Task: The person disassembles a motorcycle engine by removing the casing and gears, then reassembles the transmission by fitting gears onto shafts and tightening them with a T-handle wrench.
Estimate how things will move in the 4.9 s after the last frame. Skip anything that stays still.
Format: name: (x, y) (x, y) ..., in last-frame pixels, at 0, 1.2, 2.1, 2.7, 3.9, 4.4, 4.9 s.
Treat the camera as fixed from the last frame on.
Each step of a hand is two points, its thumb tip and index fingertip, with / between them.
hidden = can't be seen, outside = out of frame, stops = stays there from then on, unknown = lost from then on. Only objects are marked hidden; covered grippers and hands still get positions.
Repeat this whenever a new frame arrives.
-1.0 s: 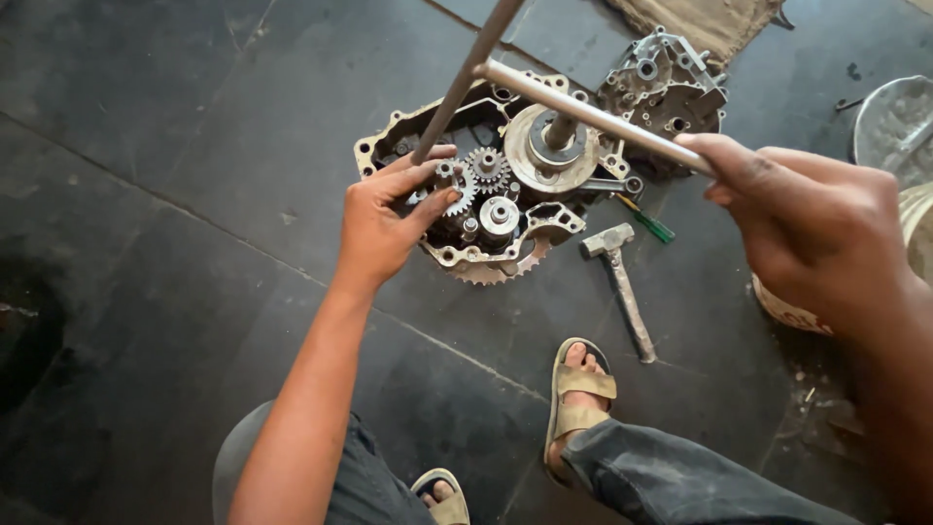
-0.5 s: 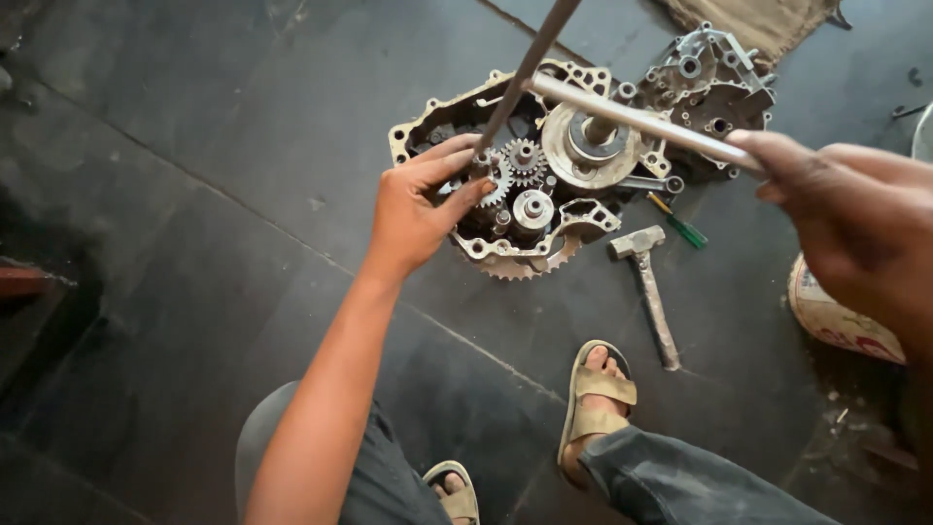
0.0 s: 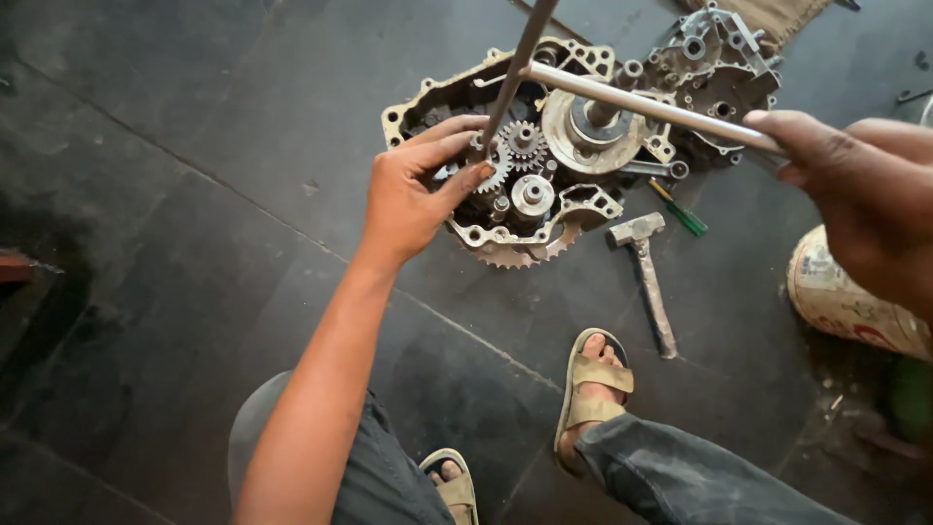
metal T-handle wrench: (630, 102) (635, 98) (673, 72) (668, 95) hidden hidden (660, 167)
left hand: (488, 172)/(484, 133) (492, 172)/(488, 142) (499, 176)/(495, 140) (499, 168)/(489, 142) (513, 198)/(498, 120) (510, 200)/(504, 124) (502, 226)/(500, 127)
right hand: (791, 165)/(751, 121) (788, 167)/(755, 124) (813, 166)/(782, 135) (803, 161)/(780, 128) unknown

